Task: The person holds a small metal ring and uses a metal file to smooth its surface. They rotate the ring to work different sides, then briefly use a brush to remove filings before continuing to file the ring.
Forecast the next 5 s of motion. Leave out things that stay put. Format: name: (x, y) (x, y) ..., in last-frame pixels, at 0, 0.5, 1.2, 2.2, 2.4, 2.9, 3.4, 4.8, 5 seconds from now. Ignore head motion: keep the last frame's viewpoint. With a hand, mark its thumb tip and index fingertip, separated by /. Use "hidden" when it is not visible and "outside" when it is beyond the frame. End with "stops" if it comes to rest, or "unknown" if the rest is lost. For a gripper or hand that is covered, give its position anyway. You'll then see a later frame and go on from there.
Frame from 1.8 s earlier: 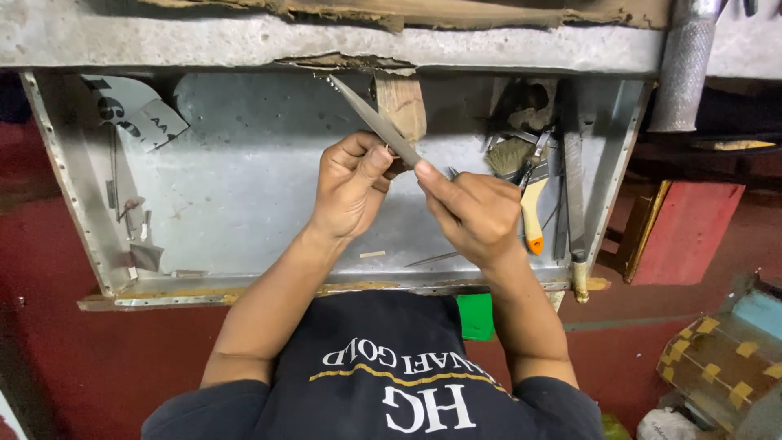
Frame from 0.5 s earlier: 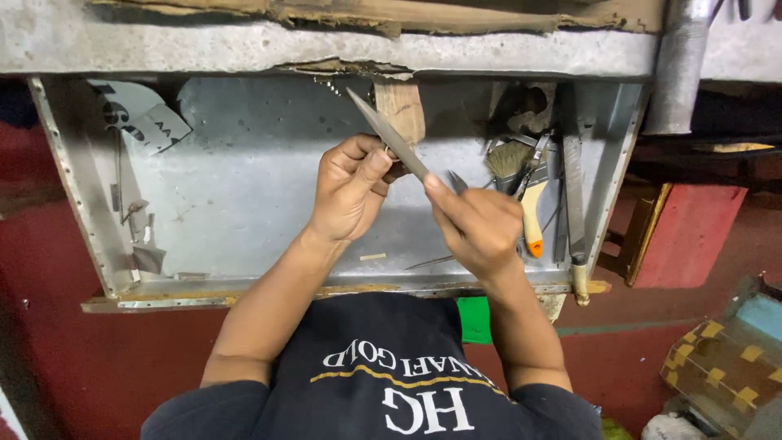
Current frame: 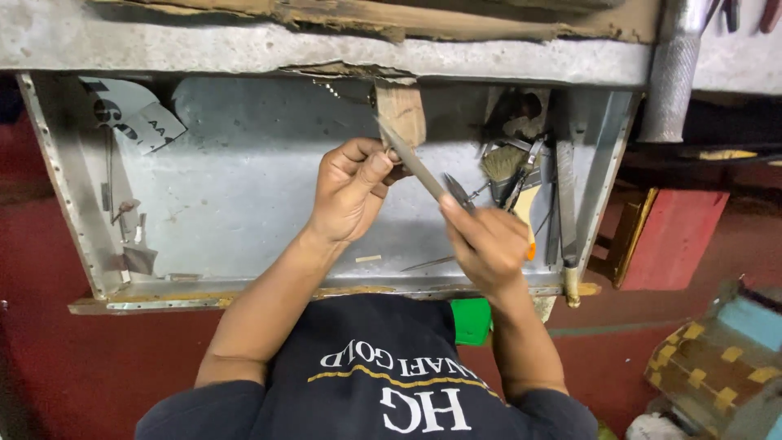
pointed metal file: (418, 169) (433, 177) (400, 152) (429, 180) (401, 148) (431, 184) (417, 170) (404, 150) (424, 181)
right hand: (455, 204)/(440, 199) (464, 213)/(453, 211) (436, 192)/(424, 185) (453, 216)/(445, 211) (435, 190)/(423, 182) (456, 219)/(445, 213) (446, 202)/(435, 200) (427, 190)/(419, 182) (443, 213)/(434, 211)

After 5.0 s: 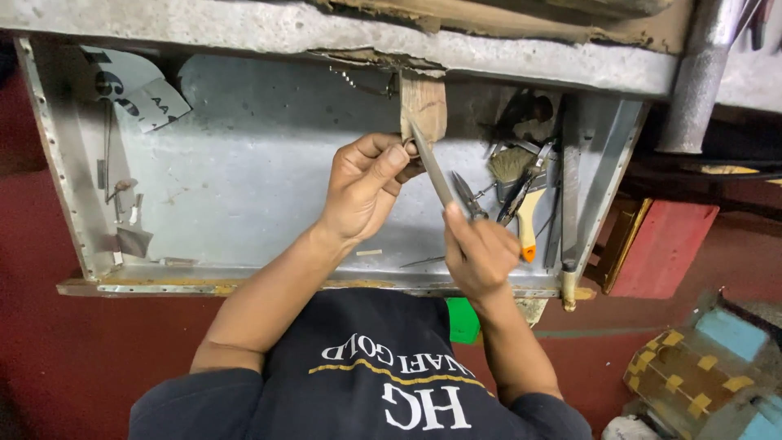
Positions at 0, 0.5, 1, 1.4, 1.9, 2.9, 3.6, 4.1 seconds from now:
small metal ring: (411, 148) (405, 148) (408, 146) (408, 150) (408, 149) (403, 149) (401, 150) (415, 208)
pointed metal file: (436, 177) (421, 153) (410, 146) (416, 143) (435, 173) (417, 152) (400, 130) (461, 215)
left hand: (399, 151)/(409, 151) (397, 152)/(407, 150) (400, 150)/(408, 150) (399, 149)/(408, 149) (398, 149)/(405, 151) (396, 151)/(404, 151) (394, 149)/(401, 151) (414, 222)/(393, 180)
right hand: (453, 211)/(444, 208) (446, 188)/(429, 182) (436, 184)/(424, 179) (447, 184)/(438, 181) (464, 210)/(451, 204) (455, 184)/(437, 184) (459, 178)/(432, 166) (470, 245)/(469, 237)

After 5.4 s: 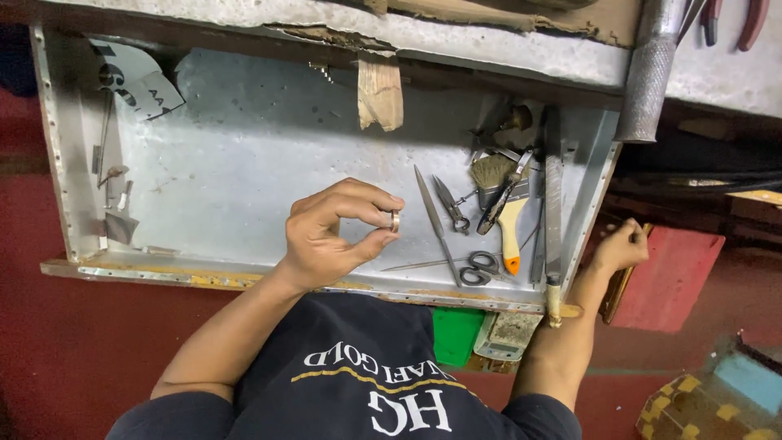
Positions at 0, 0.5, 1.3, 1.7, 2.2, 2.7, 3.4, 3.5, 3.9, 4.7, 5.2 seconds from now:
small metal ring: (396, 221) (369, 220) (371, 214) (377, 226) (370, 223) (371, 223) (363, 225) (363, 223) (363, 218) (356, 204) (358, 186)
paintbrush with orange-tipped handle: (506, 205) (506, 205) (506, 205) (506, 205) (506, 205) (506, 205) (506, 205) (506, 205) (506, 205) (525, 222) (532, 199)
black-handled jeweler's saw: (513, 181) (513, 181) (513, 181) (513, 181) (513, 181) (513, 181) (523, 186) (530, 186) (475, 156) (466, 124) (466, 124)
left hand: (398, 234)/(385, 221) (371, 225)/(348, 207) (364, 209)/(366, 178) (354, 219)/(354, 200) (369, 228)/(369, 223) (374, 228)/(352, 199) (370, 234)/(341, 201) (369, 230)/(341, 205) (369, 223)/(341, 202) (358, 207)/(350, 207) (356, 199)/(358, 187)
right hand: (634, 221)/(626, 221) (605, 246)/(607, 245) (425, 238)/(428, 237) (388, 229)/(391, 227) (442, 200)/(443, 201) (497, 224)/(518, 208) (509, 225)/(528, 206) (521, 225)/(540, 209) (454, 196)/(487, 177) (533, 258)/(561, 244) (547, 219)/(610, 217)

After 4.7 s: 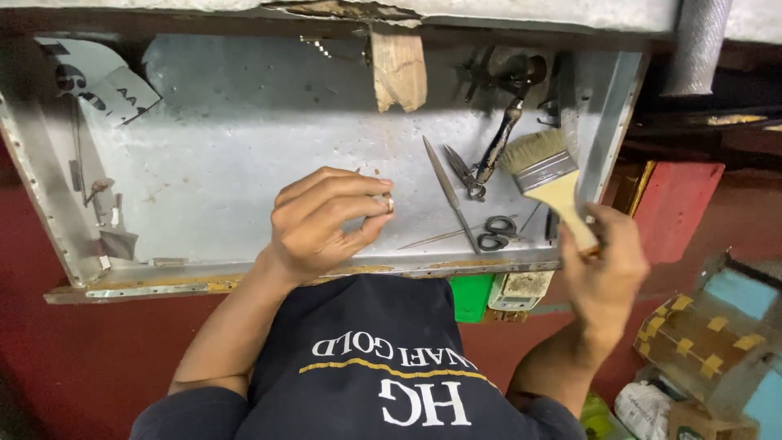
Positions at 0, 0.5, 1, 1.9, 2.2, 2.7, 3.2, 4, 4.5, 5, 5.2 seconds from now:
small metal ring: (390, 203) (379, 176) (377, 176) (374, 177) (379, 179) (389, 182) (390, 178) (389, 171) (388, 192) (393, 199) (394, 199)
paintbrush with orange-tipped handle: (553, 188) (580, 169) (418, 204) (500, 161) (461, 178) (488, 163) (516, 170) (542, 184) stops
left hand: (393, 206)/(383, 207) (378, 190)/(380, 177) (331, 150)/(362, 117) (370, 183)/(370, 177) (355, 153)/(367, 142) (391, 196)/(389, 187) (390, 186)/(375, 146) (385, 181)/(382, 169) (393, 204)/(380, 187) (396, 211)/(389, 195) (396, 212)/(389, 197)
right hand: (563, 223)/(592, 207) (583, 186)/(652, 177) (386, 213)/(400, 190) (470, 154)/(478, 157) (431, 171)/(440, 180) (452, 161)/(466, 159) (494, 161)/(503, 165) (542, 326)/(520, 319) (624, 401)/(594, 397) (475, 206)/(477, 203) (463, 214)/(477, 207)

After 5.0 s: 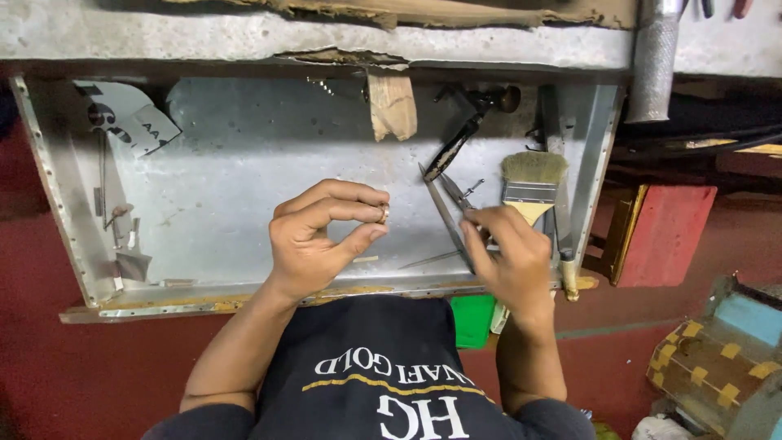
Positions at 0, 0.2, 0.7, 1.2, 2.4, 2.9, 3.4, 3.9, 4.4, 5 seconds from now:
small metal ring: (384, 214) (384, 214) (385, 220) (407, 251) (402, 250) (397, 236) (349, 208) (384, 259) (379, 291) (365, 238)
black-handled jeweler's saw: (466, 131) (466, 131) (466, 131) (466, 131) (466, 131) (466, 131) (466, 131) (466, 131) (465, 150) (541, 140)
left hand: (386, 226)/(379, 211) (386, 226)/(379, 212) (388, 233)/(382, 221) (398, 246)/(404, 240) (398, 244)/(404, 232) (394, 242)/(396, 218) (355, 222)/(352, 212) (387, 266)/(384, 258) (386, 296)/(373, 284) (373, 250)/(354, 232)
right hand: (463, 224)/(465, 220) (455, 234)/(468, 226) (458, 220)/(469, 219) (419, 257)/(426, 245) (403, 259)/(402, 256) (416, 232)/(412, 231) (433, 238)/(443, 234) (413, 300)/(420, 294) (443, 156)/(475, 170) (527, 161)/(552, 161)

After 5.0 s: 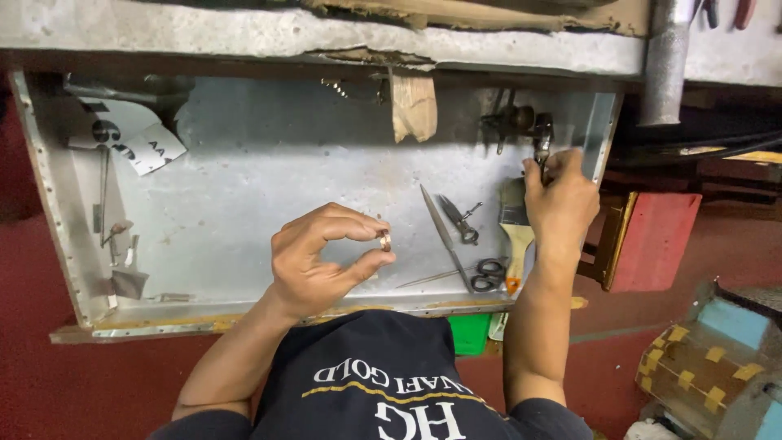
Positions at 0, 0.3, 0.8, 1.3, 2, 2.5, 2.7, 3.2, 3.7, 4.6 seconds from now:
small metal ring: (385, 241) (384, 218) (391, 209) (407, 223) (422, 242) (421, 248) (421, 250) (422, 252) (429, 247) (398, 163)
pointed metal file: (446, 238) (446, 238) (443, 230) (469, 216) (489, 221) (489, 233) (485, 242) (494, 245) (485, 236) (422, 174)
black-handled jeweler's saw: (542, 147) (534, 160) stops
left hand: (392, 252)/(373, 234) (392, 230)/(375, 213) (398, 224)/(384, 207) (411, 233)/(406, 222) (417, 241)/(423, 235) (416, 246)/(420, 238) (416, 245)/(423, 235) (418, 246)/(424, 234) (421, 242)/(422, 234) (394, 170)/(393, 166)
right hand: (528, 167)/(553, 167) (494, 206)/(503, 213) (450, 261)/(462, 258) (470, 239)/(465, 231) (429, 244)/(430, 238) (429, 253)/(432, 246) (421, 259)/(428, 253) (419, 262)/(423, 254) (432, 240)/(435, 239) (437, 224)/(432, 204)

